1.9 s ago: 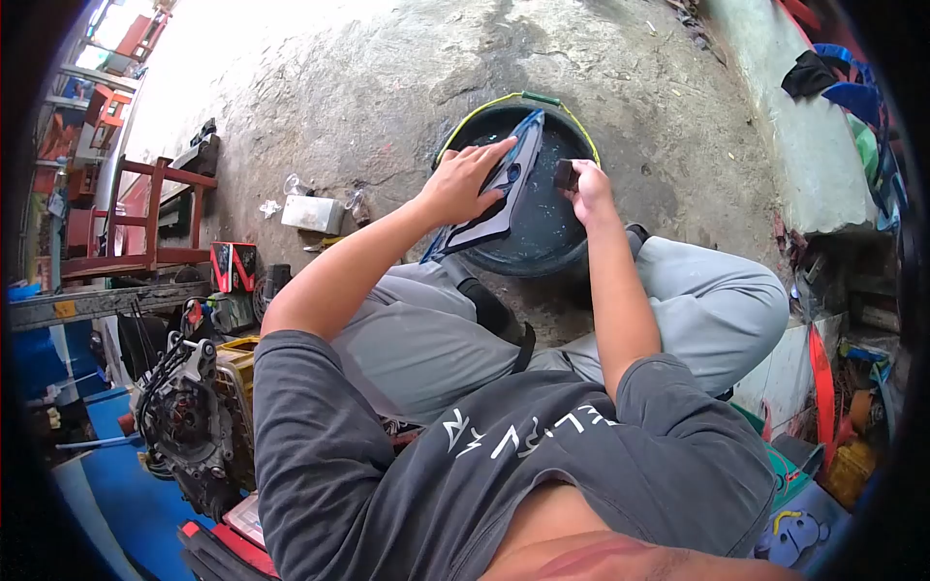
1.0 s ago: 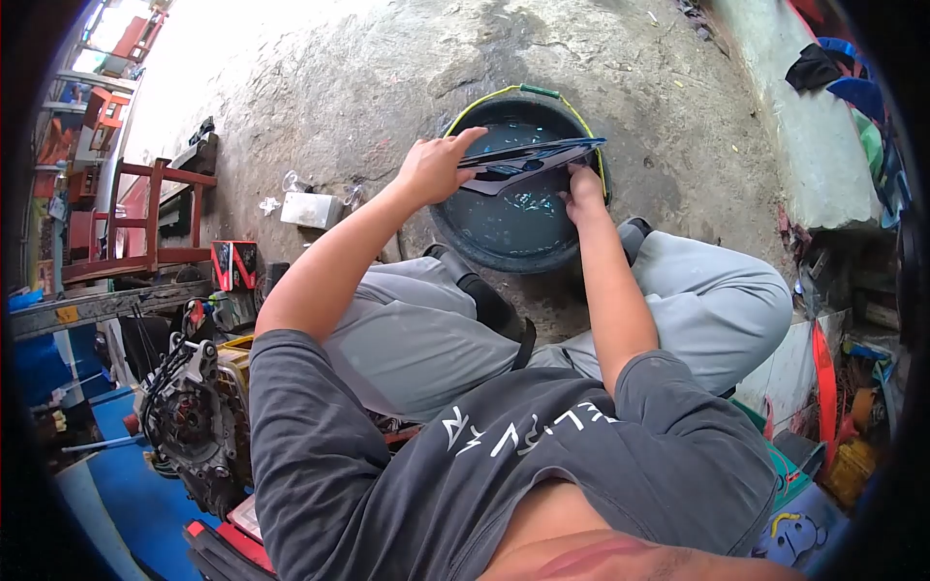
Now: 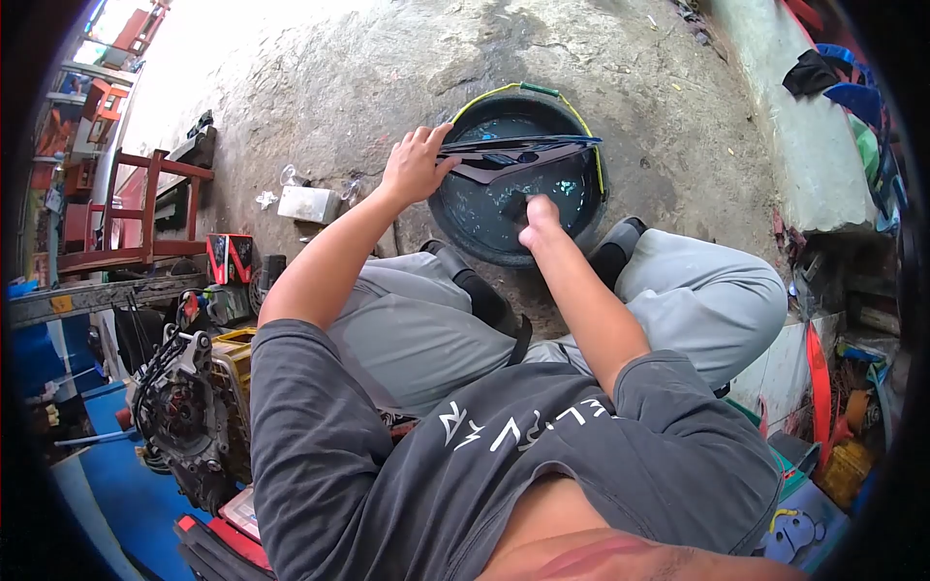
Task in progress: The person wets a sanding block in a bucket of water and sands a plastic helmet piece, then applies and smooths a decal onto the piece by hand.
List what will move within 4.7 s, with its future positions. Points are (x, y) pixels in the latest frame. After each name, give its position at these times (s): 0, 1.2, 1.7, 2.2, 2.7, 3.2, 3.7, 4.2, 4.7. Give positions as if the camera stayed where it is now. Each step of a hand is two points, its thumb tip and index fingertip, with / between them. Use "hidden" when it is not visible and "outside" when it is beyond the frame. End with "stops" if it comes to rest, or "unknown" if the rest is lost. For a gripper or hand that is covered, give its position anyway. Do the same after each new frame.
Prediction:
small dark sanding block: (514, 206) (488, 182) (509, 181) (530, 173) (538, 175) (546, 167) (538, 176) stops
left hand: (457, 159)/(448, 124) (460, 160)/(441, 134) (458, 161)/(439, 137) (454, 162)/(469, 128) (455, 179)/(491, 137) (466, 182)/(480, 122) (475, 189)/(498, 126) (477, 189)/(500, 131) (477, 190)/(502, 135)
right hand: (527, 191)/(516, 185) (505, 173)/(494, 168) (523, 178)/(514, 167) (546, 172)/(535, 161) (552, 173)/(541, 160) (563, 165)/(548, 154) (557, 172)/(545, 162) stops

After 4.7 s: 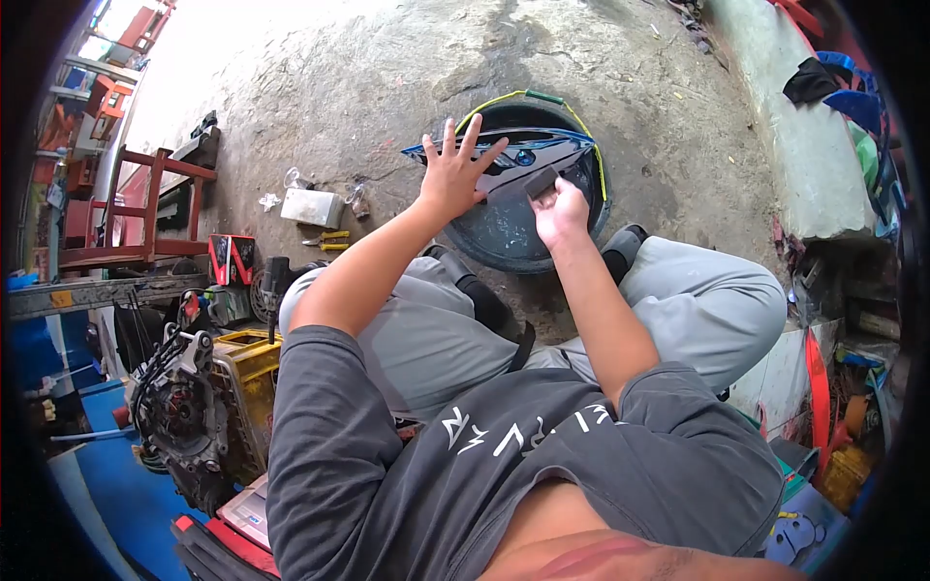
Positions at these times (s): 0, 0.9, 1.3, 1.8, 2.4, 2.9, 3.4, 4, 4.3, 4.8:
small dark sanding block: (541, 182) (535, 176) (536, 192) (538, 184) (545, 187) (546, 191) (545, 200) (546, 216) (544, 190) (548, 191)
right hand: (556, 177)/(549, 169) (552, 173)/(540, 162) (551, 185)/(539, 176) (556, 181)/(543, 171) (561, 182)/(550, 172) (561, 185)/(552, 177) (560, 191)/(550, 182) (558, 198)/(549, 189) (558, 186)/(550, 175) (564, 188)/(556, 179)

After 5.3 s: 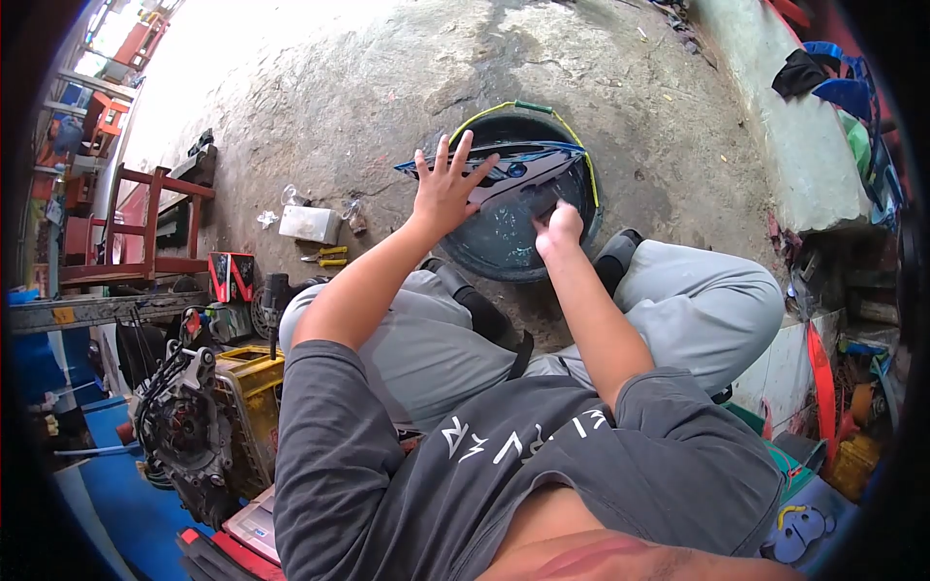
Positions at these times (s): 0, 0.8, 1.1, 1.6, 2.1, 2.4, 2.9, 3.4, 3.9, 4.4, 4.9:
small dark sanding block: (543, 203) (558, 177) (552, 221) (551, 217) (551, 214) (565, 169) (565, 168) (558, 170) (552, 211) (554, 197) (554, 203)
right hand: (557, 198)/(552, 187) (575, 175)/(566, 161) (566, 200)/(559, 191) (570, 201)/(562, 191) (567, 200)/(558, 191) (587, 169)/(577, 154) (582, 167)/(570, 156) (574, 164)/(564, 153) (563, 191)/(552, 184) (565, 192)/(554, 178) (562, 192)/(555, 186)

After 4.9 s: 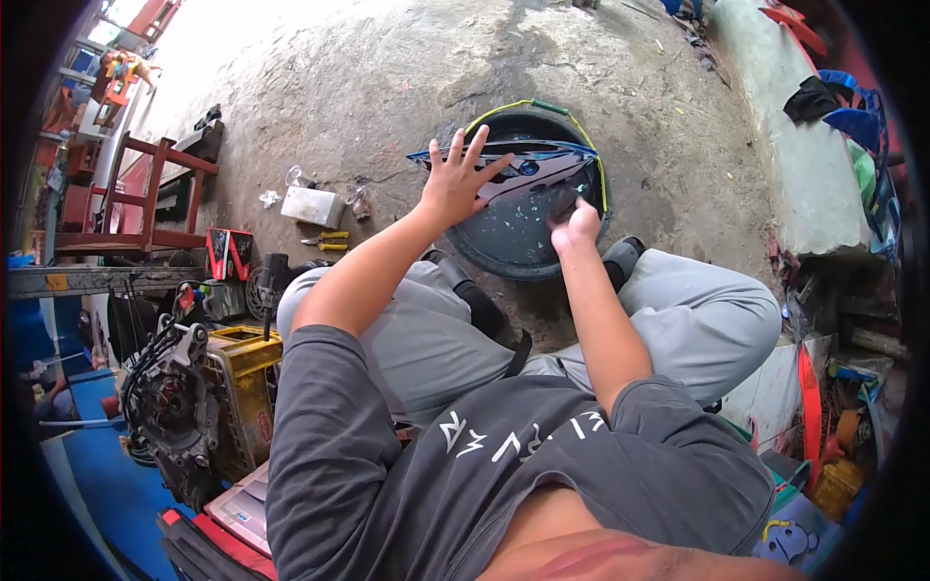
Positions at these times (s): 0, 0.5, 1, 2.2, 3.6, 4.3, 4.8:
small dark sanding block: (562, 205) (568, 186) (578, 177) (563, 212) (562, 218) (561, 191) (556, 192)
right hand: (571, 194)/(564, 188) (586, 185)/(583, 170) (596, 176)/(591, 163) (575, 196)/(565, 185) (575, 198)/(564, 188) (574, 190)/(563, 175) (572, 188)/(565, 178)

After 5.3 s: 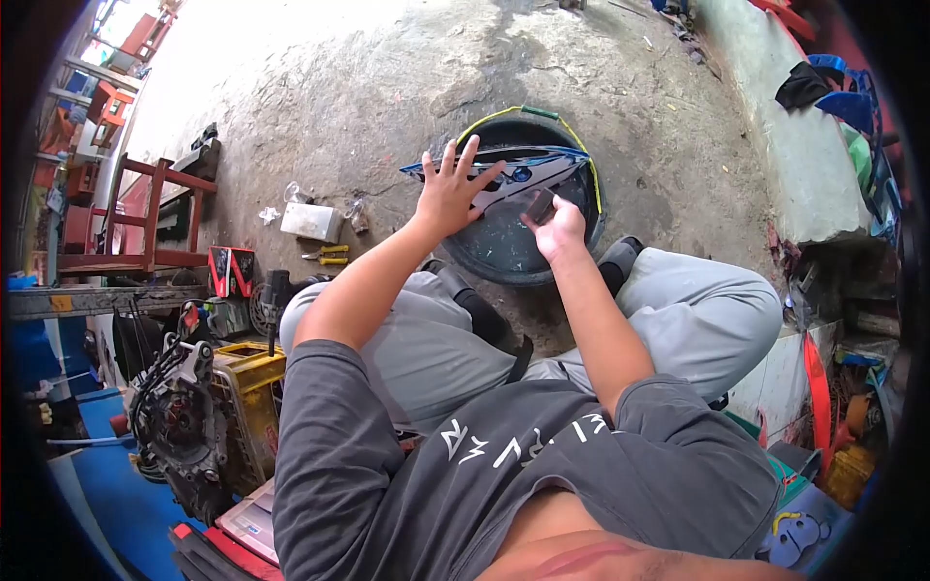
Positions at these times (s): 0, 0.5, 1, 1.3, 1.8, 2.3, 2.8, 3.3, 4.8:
blue and white plastic shell panel: (507, 176) (509, 175) (507, 177) (507, 175) (502, 132) (495, 134) (494, 158) (514, 196) (494, 205)
small dark sanding block: (539, 205) (546, 220) (552, 221) (549, 197) (560, 190) (589, 143) (588, 196) (576, 201) hidden
left hand: (478, 211)/(504, 163) (477, 210)/(504, 162) (478, 211)/(502, 158) (493, 172)/(485, 137) (466, 130)/(444, 113) (449, 136)/(432, 134) (453, 164)/(445, 166) (481, 182)/(458, 173) (487, 206)/(461, 164)
right hand: (555, 196)/(542, 186) (557, 205)/(547, 197) (567, 205)/(558, 196) (564, 193)/(557, 182) (574, 184)/(566, 176) (608, 125)/(596, 124) (574, 199)/(583, 177) (567, 203)/(573, 190) (552, 227)/(549, 206)

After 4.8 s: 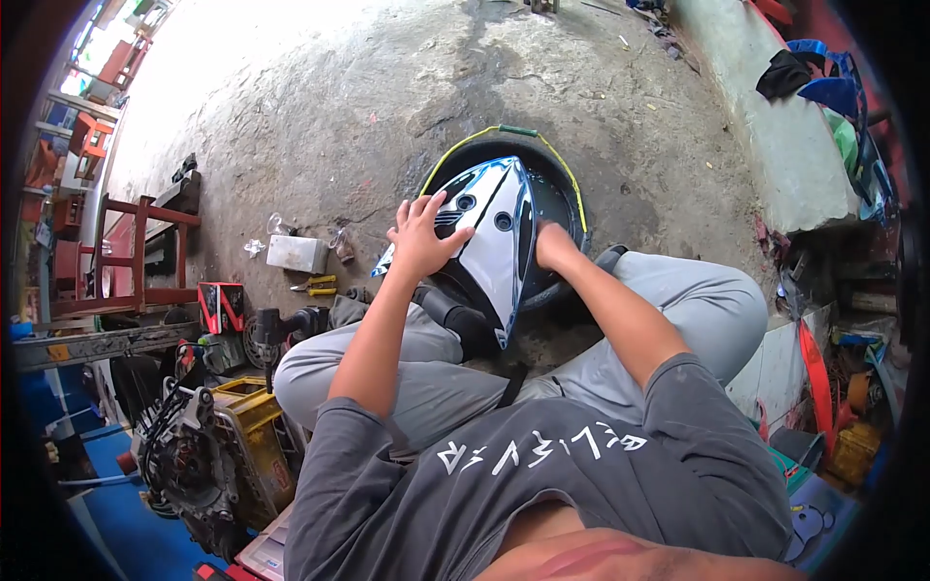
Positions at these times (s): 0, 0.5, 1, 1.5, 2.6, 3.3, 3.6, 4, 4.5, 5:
blue and white plastic shell panel: (477, 232) (481, 231) (492, 218) (500, 222) stops
small dark sanding block: hidden hidden hidden (570, 158) (529, 181) (533, 170) stops
left hand: (469, 235)/(440, 193) (476, 231)/(438, 180) (481, 208)/(459, 163) (493, 211)/(478, 167) stops
right hand: (538, 245)/(533, 223) (531, 252)/(530, 247) (583, 233)/(571, 226) (572, 168)/(567, 158) (537, 189)/(523, 176) (536, 180)/(521, 167) (534, 191)/(520, 179) (546, 162)/(533, 151) (535, 208)/(520, 197) (543, 175)/(535, 164)

